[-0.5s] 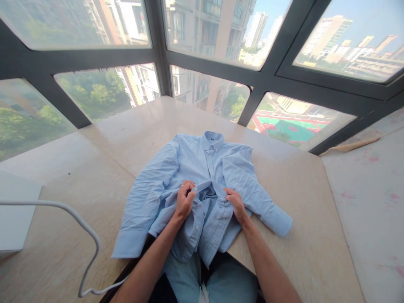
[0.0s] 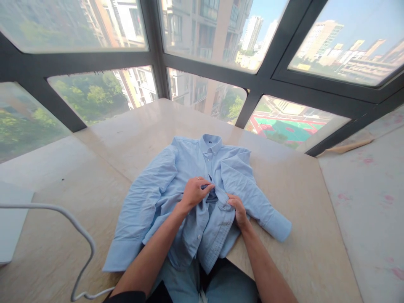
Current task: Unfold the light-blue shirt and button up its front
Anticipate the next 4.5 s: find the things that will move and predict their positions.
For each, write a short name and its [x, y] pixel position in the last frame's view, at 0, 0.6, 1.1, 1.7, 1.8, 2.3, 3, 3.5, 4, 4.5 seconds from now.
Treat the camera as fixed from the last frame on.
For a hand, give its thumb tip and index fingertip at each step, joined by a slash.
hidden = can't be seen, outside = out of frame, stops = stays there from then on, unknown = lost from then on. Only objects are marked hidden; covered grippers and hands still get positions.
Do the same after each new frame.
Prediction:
left hand: [213, 187]/[212, 185] [205, 183]/[205, 186] [204, 182]/[204, 185] [189, 176]/[175, 170] [190, 176]/[181, 173] [208, 187]/[206, 182] [212, 190]/[213, 188] stops
right hand: [227, 201]/[226, 205] [227, 200]/[227, 204] [225, 200]/[225, 205] [223, 200]/[222, 197] [223, 200]/[222, 192] [212, 187]/[211, 188] [227, 189]/[226, 189] [221, 183]/[222, 183] [211, 188]/[214, 193] [211, 187]/[216, 193]

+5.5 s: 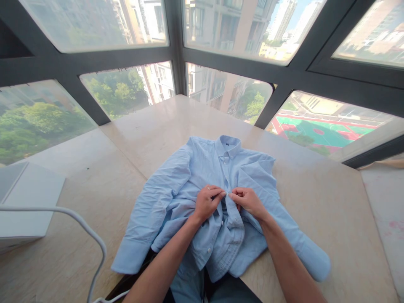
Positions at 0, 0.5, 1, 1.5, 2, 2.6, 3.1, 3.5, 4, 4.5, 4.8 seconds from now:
left hand: [224, 194]/[228, 195] [222, 193]/[222, 194] [214, 186]/[214, 189] [225, 183]/[221, 177] [227, 187]/[229, 181] [220, 187]/[222, 186] [220, 191]/[226, 190] [220, 190]/[224, 188] [229, 192]/[228, 190] [223, 189]/[224, 194] [221, 188]/[224, 192]
right hand: [228, 196]/[233, 201] [224, 193]/[229, 200] [229, 191]/[231, 197] [244, 200]/[243, 202] [244, 204]/[241, 205] [228, 184]/[229, 181] [226, 190]/[227, 196] [228, 189]/[230, 194] [231, 191]/[232, 195] [228, 190]/[227, 193] [226, 188]/[224, 192]

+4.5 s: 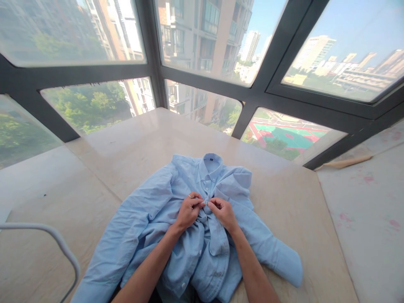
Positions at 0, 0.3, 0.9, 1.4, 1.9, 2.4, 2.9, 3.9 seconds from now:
left hand: [203, 203]/[205, 208] [202, 202]/[205, 205] [202, 204]/[206, 209] [206, 204]/[206, 208] [205, 205]/[208, 209] [200, 204]/[205, 206] [202, 202]/[205, 204] [194, 195]/[191, 202]
right hand: [208, 203]/[208, 206] [206, 202]/[205, 206] [205, 204]/[204, 206] [207, 201]/[205, 203] [205, 202]/[208, 206] [205, 205]/[213, 210] [207, 205]/[214, 211] [219, 203]/[220, 207]

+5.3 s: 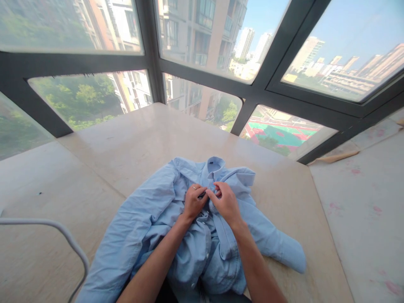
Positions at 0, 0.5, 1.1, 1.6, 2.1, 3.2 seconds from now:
left hand: [208, 191]/[209, 193] [209, 194]/[213, 194] [212, 195]/[214, 196] [210, 196]/[213, 196] [208, 195]/[213, 195] [159, 148]/[156, 151]
right hand: [209, 191]/[213, 186] [214, 192]/[213, 197] [216, 195]/[216, 201] [215, 196]/[216, 202] [213, 195]/[213, 198] [278, 187]/[276, 185]

